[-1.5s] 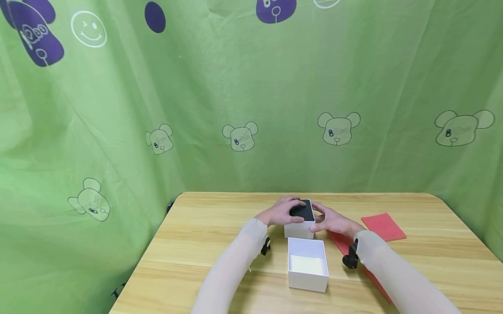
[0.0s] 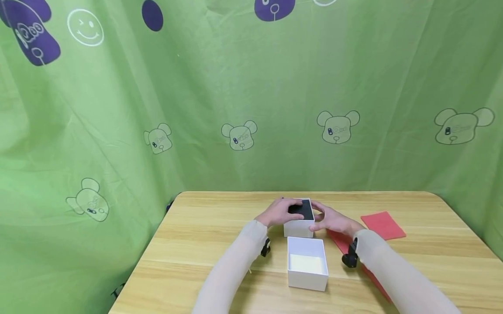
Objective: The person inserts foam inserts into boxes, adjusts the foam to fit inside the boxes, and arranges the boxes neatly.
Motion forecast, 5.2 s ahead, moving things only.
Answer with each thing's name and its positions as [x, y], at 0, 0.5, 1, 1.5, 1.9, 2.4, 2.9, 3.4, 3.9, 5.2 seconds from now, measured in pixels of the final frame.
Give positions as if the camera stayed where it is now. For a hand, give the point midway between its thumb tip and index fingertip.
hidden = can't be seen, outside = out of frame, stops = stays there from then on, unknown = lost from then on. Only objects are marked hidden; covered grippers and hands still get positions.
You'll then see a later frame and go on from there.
left hand: [315, 209] [307, 209] [306, 210] [303, 210] [303, 208] [308, 210] [315, 211] [317, 212] [318, 212] [307, 210]

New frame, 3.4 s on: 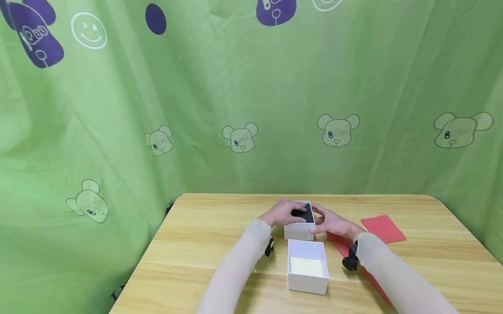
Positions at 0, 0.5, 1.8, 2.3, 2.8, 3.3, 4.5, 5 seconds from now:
red foam sheet: [376, 286] [376, 286] [376, 286] [376, 286] [376, 286] [376, 286] [396, 286] [390, 281]
left hand: [317, 214] [318, 215] [307, 213] [300, 206] [301, 234] [305, 253] stops
right hand: [320, 216] [320, 216] [321, 215] [327, 214] [353, 228] [378, 252] [397, 279] [394, 277]

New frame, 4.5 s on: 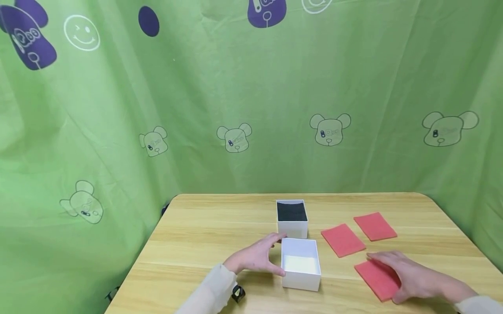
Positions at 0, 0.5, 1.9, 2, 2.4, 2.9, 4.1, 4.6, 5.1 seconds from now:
red foam sheet: [380, 278] [376, 275] [363, 252] [360, 250] [344, 242] [320, 245] [296, 254] stops
right hand: [388, 274] [384, 272] [370, 251] [368, 248] [352, 241] [328, 243] [304, 253] [298, 251] [297, 251]

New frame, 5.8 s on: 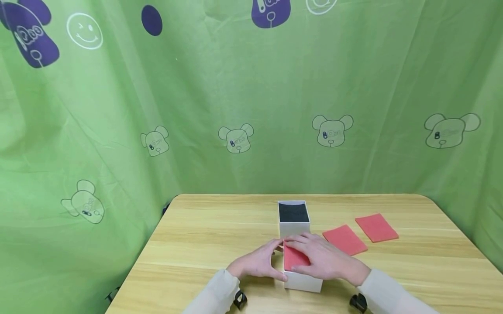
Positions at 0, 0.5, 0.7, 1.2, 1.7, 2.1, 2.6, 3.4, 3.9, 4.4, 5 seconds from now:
right hand: [298, 252] [298, 253] [298, 254] [300, 254] [312, 257] [321, 259] stops

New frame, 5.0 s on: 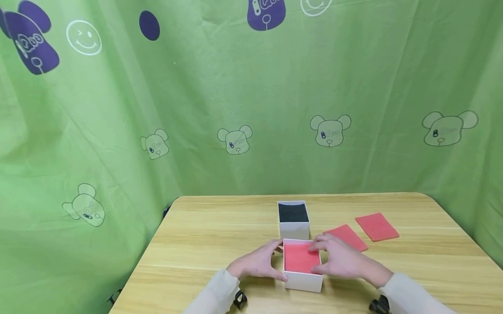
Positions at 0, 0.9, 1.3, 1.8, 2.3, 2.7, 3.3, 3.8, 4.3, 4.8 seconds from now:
right hand: [321, 258] [320, 260] [320, 255] [349, 232] [351, 237] stops

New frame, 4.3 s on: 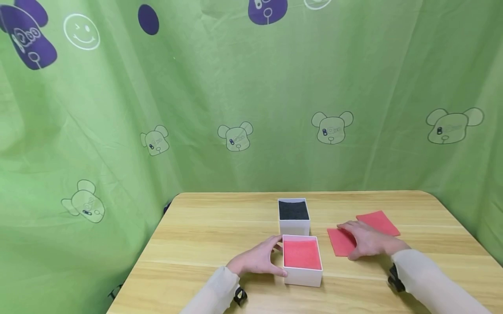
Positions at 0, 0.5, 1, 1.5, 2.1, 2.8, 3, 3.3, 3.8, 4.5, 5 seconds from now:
red foam sheet: [343, 242] [343, 239] [345, 235] [341, 233] [326, 239] [308, 250] [304, 251] [301, 252] [299, 252] stops
right hand: [353, 239] [352, 237] [354, 233] [348, 232] [335, 238] [316, 247] [313, 249] [311, 251] [306, 251] [302, 250] [299, 249]

